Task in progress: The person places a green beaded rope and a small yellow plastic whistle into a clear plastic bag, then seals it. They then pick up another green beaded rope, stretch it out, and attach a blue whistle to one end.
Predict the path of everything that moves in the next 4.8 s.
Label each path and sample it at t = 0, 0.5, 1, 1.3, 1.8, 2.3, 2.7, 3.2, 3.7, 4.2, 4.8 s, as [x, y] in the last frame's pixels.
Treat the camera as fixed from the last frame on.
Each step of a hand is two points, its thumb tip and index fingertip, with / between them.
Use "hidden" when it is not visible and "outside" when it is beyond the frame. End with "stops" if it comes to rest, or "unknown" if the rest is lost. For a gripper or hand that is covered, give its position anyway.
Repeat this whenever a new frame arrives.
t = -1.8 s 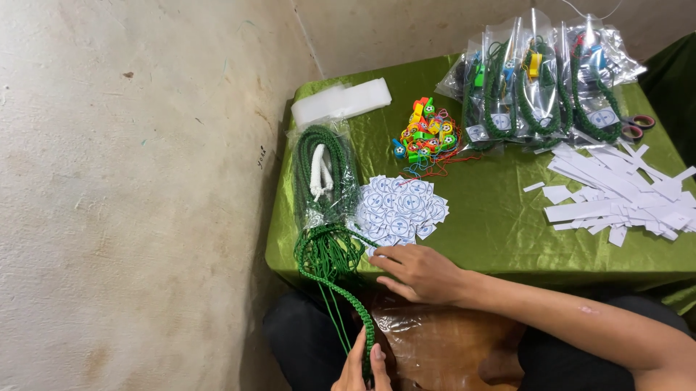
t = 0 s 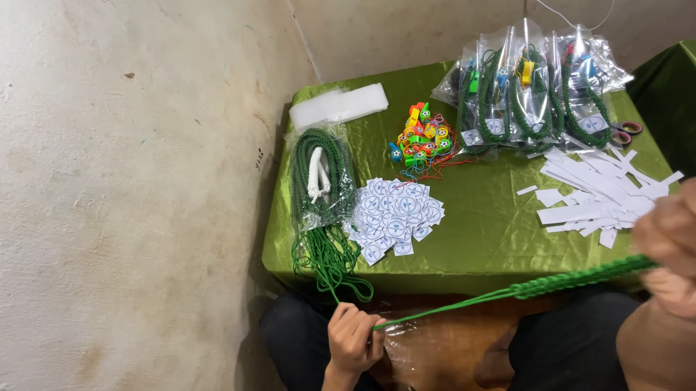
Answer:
green braided rope: [620, 268] [660, 256] [570, 165] [507, 102] [438, 241] [427, 251] [418, 314] [399, 191] [415, 195] [401, 182] [435, 112]
left hand: [382, 322]/[379, 327] [388, 314]/[389, 308] [393, 304]/[395, 303] [380, 225]/[390, 206] [420, 192]/[435, 189] [422, 204]/[428, 185] [368, 182]/[360, 170] [271, 184]/[294, 159] [288, 185]/[303, 153] [251, 179]/[277, 140] [274, 118]/[299, 101]

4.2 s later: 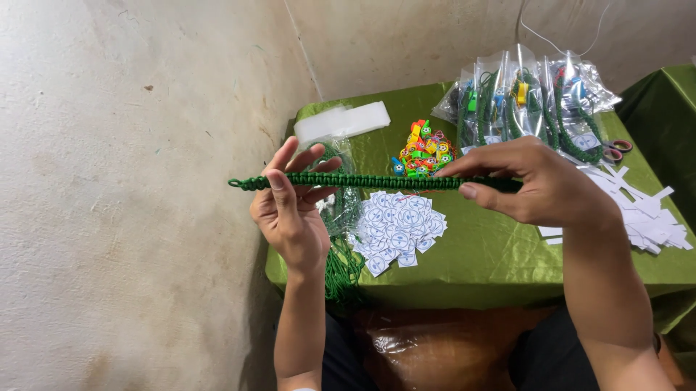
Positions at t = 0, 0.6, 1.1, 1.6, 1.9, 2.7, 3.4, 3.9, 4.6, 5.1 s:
green braided rope: [413, 182] [447, 117] [462, 115] [475, 139] [472, 171] [455, 184] [452, 185] [437, 179] [428, 174] [418, 169]
left hand: [273, 177]/[296, 142] [296, 121]/[318, 107] [329, 130]/[332, 133] [327, 162]/[349, 154] [341, 178]/[347, 186] [345, 187]/[351, 182] [324, 188]/[330, 205] [293, 184]/[302, 181] [276, 182]/[285, 180] [265, 180]/[275, 179]
right hand: [464, 193]/[442, 180] [526, 113]/[518, 96] [534, 109]/[528, 90] [541, 143]/[524, 122] [542, 170]/[523, 164] [498, 192]/[497, 172] [503, 189]/[497, 173] [519, 182]/[511, 172] [555, 172]/[550, 163] [574, 170]/[574, 158]

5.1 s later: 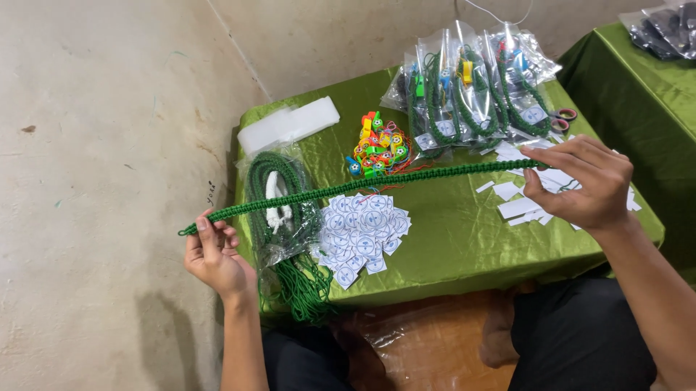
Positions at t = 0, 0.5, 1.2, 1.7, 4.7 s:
green braided rope: [370, 182] [363, 191] [377, 196] [388, 173] [413, 172]
left hand: [200, 220]/[213, 215] [185, 226]/[198, 223] [188, 232]/[197, 224] [217, 220]/[212, 214] [238, 218]/[244, 211]
right hand: [530, 161]/[528, 150] [538, 158]/[542, 149] [570, 159]/[562, 153] [578, 130]/[572, 134] unknown

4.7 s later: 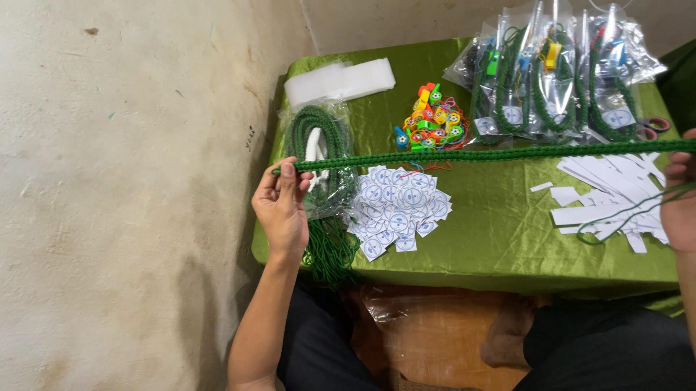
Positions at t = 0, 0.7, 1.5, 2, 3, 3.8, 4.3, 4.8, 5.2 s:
green braided rope: [484, 155] [451, 149] [367, 157] [352, 163] [468, 159] [499, 225] [452, 228] stops
left hand: [288, 167]/[294, 161] [251, 158]/[256, 149] [200, 169]/[190, 165] [183, 180]/[170, 177] [269, 173]/[271, 168] [329, 170]/[335, 165] [325, 170]/[321, 138] [341, 175]/[332, 140] [343, 176]/[343, 143]

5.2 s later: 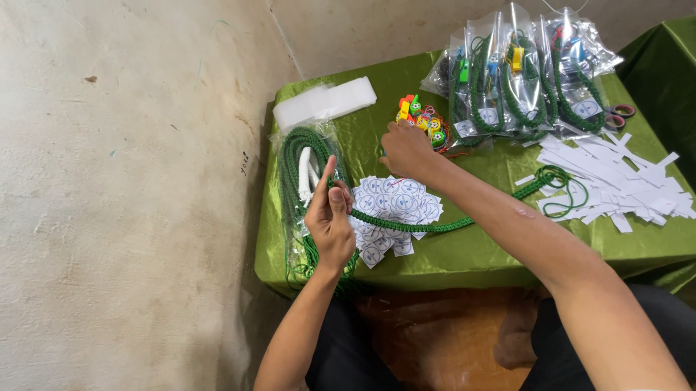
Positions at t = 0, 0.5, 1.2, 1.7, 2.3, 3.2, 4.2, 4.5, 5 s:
green braided rope: [437, 228] [443, 226] [465, 219] [466, 215] [474, 214] [473, 218] [476, 217] [477, 217] [470, 219]
blue whistle with yellow string: [384, 153] [370, 145] [386, 142] [554, 1] [498, 139] hidden hidden hidden hidden
left hand: [333, 191]/[330, 161] [341, 188]/[335, 156] [393, 187]/[385, 176] [386, 185]/[385, 181] [389, 184]/[389, 179] [386, 182]/[390, 202] [378, 195]/[400, 203] [378, 193]/[402, 203] [375, 196]/[394, 210]
right hand: [383, 160]/[392, 148] [375, 154]/[371, 139] [397, 163]/[381, 129] [566, 16]/outside [508, 155]/[502, 133] [393, 195]/[382, 190] [397, 194]/[389, 196] [395, 194]/[386, 193] [392, 200]/[386, 199]

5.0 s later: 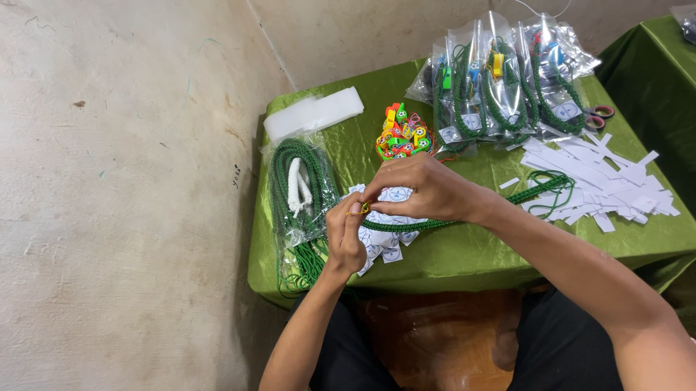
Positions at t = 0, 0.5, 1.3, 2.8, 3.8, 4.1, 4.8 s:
green braided rope: [448, 223] [455, 220] [525, 197] [462, 218] [458, 221] [457, 222] [474, 219]
blue whistle with yellow string: hidden hidden hidden [419, 207] [377, 225] [378, 214] [347, 187]
left hand: [355, 203]/[375, 216] [369, 217]/[383, 214] [372, 218]/[396, 213] [382, 214]/[393, 199] [370, 202]/[374, 206] [360, 200]/[367, 199] [332, 184]/[333, 174]
right hand: [369, 206]/[363, 205] [375, 213]/[368, 210] [385, 215]/[384, 215] [405, 170]/[397, 171] [463, 128]/[459, 127] [444, 162]/[445, 161] [420, 261]/[423, 255]

